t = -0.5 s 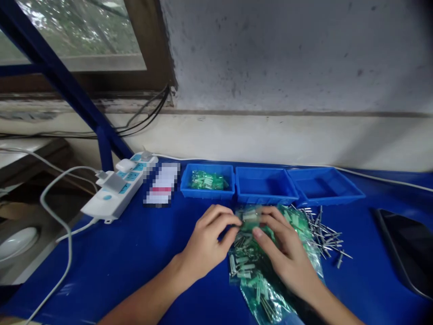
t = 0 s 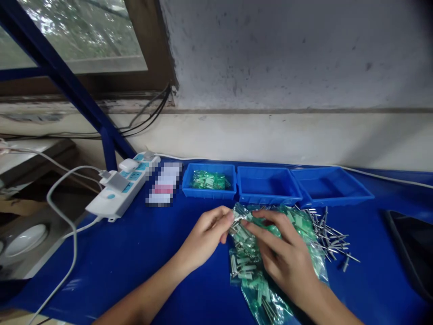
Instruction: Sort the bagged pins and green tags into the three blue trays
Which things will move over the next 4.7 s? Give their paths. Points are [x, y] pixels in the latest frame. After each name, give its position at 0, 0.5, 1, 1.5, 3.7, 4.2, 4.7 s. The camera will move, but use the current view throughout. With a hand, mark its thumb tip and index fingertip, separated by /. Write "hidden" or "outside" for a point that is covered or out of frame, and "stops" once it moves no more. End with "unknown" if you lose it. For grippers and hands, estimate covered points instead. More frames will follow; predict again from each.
green bag of tags: [242, 222] [268, 227] [252, 222] [266, 215] [219, 185] [204, 181] [200, 169]
left hand: [234, 213]/[238, 230] [247, 216]/[240, 201] [241, 223]/[235, 225] [224, 216]/[238, 210] [210, 188]/[209, 195] [197, 185]/[194, 192] [198, 178]/[199, 164]
right hand: [265, 237]/[245, 224] [284, 217]/[288, 221] [267, 222]/[266, 221] [274, 214]/[276, 198] unknown

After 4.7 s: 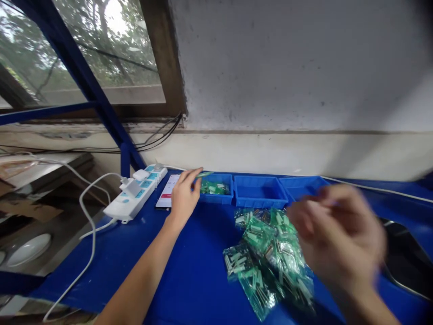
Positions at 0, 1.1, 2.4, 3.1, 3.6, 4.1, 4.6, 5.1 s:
green bag of tags: [204, 175] [211, 187] [211, 187] hidden hidden hidden hidden hidden
green bag of tags: [237, 262] [246, 216] [235, 214] [208, 187] stops
green bag of tags: hidden hidden hidden [244, 219] [246, 212] [244, 209] [240, 204] [245, 209]
left hand: [202, 183]/[203, 172] [235, 222]/[243, 227] [227, 203]/[231, 206] [237, 224]/[241, 219] [233, 208]/[233, 211] [232, 203]/[236, 218] [228, 207]/[232, 206] [232, 204]/[240, 213]

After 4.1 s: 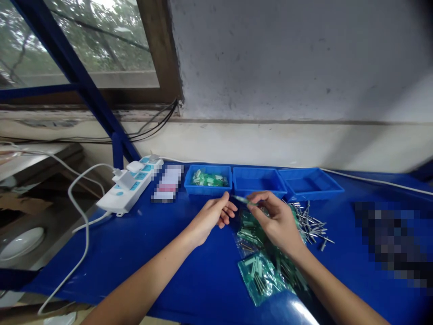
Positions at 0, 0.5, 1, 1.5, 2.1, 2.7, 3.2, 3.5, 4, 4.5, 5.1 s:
green bag of tags: [242, 200] [238, 196] [244, 201] [233, 194] [306, 155] [208, 180] [208, 180] [208, 180] [208, 180] [208, 180] hidden
green bag of tags: hidden hidden hidden hidden [252, 227] [235, 212] [237, 208] [248, 198] [237, 204] [247, 197] [203, 163]
left hand: [230, 195]/[234, 210] [227, 199]/[231, 198] [231, 196]/[238, 205] [222, 195]/[224, 193] [250, 236]/[241, 220] [226, 206]/[232, 209] [224, 200]/[228, 194] [224, 205]/[229, 206] [227, 196]/[235, 198] [243, 216]/[247, 207] [197, 172]/[198, 164]
right hand: [252, 207]/[251, 206] [254, 199]/[244, 205] [253, 205]/[251, 199] [256, 198]/[245, 198] [280, 170]/[290, 161] [258, 198]/[258, 199] [250, 202]/[247, 207] [256, 202]/[255, 199] [253, 213]/[242, 210] [250, 201]/[245, 207] [251, 208]/[241, 201]

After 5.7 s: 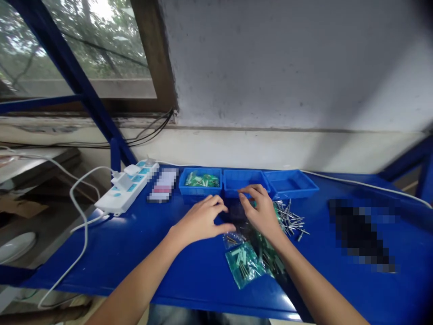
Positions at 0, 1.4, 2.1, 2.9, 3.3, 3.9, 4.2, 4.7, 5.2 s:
clear bag of pins: [233, 212] [230, 197] [228, 200] [235, 181] stops
clear bag of pins: hidden hidden hidden [242, 211] [231, 214] [231, 201] [235, 205] [228, 211] [326, 171]
left hand: [233, 227]/[230, 214] [221, 198]/[222, 198] [222, 198]/[223, 200] [232, 214]/[235, 203] [228, 217]/[227, 212] [222, 206]/[228, 208] [220, 193]/[229, 206] [219, 204]/[229, 205] [241, 237]/[241, 222]
right hand: [243, 194]/[238, 192] [234, 202]/[229, 201] [238, 206]/[229, 200] [252, 189]/[252, 185] [236, 202]/[233, 201] [236, 197]/[236, 203] [236, 206]/[230, 204] [238, 196]/[232, 209] [303, 177]/[305, 175]

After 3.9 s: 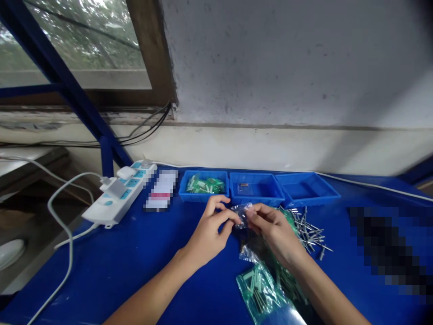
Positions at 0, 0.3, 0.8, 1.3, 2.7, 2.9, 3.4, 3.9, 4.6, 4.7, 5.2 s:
clear bag of pins: [242, 215] [246, 221] [240, 231] [374, 186] [245, 189] stops
clear bag of pins: hidden hidden hidden [254, 249] [241, 220] [241, 218] [238, 218] [245, 211] [239, 216] stops
left hand: [231, 221]/[238, 225] [229, 206]/[239, 221] [228, 223]/[243, 225] [255, 260]/[253, 239] [238, 224]/[239, 221] [236, 222]/[236, 227] [229, 219]/[232, 222] [229, 214]/[230, 208] [237, 216]/[236, 218] stops
right hand: [248, 211]/[247, 217] [249, 223]/[241, 221] [252, 213]/[245, 227] [340, 193]/[342, 190] [245, 218]/[247, 226] [243, 220]/[245, 229] [246, 211]/[246, 221] [250, 214]/[249, 217] [242, 219]/[237, 221] [242, 218]/[238, 223] [244, 216]/[241, 220]

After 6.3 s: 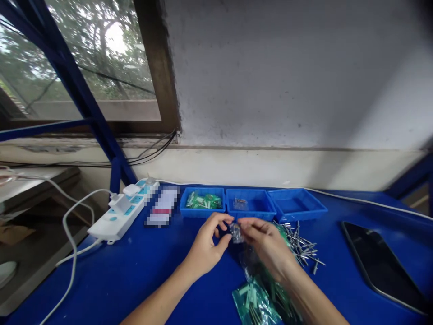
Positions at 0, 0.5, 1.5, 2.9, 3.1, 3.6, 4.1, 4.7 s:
clear bag of pins: [236, 232] [246, 203] [246, 203] hidden hidden hidden hidden hidden
clear bag of pins: hidden [247, 258] [236, 228] [244, 204] stops
clear bag of pins: hidden hidden hidden [233, 245] [232, 228] [243, 228] [238, 229] [315, 194]
left hand: [228, 236]/[233, 224] [240, 260]/[242, 250] [225, 223]/[231, 232] [228, 247]/[233, 232] [222, 229]/[224, 228] [234, 235]/[237, 240] [231, 232]/[233, 230] [240, 248]/[237, 239]
right hand: [246, 223]/[243, 224] [266, 207]/[268, 202] [240, 238]/[228, 232] [253, 223]/[251, 215] [238, 233]/[236, 238] [246, 222]/[246, 230] [244, 227]/[243, 240] [312, 206]/[314, 199]

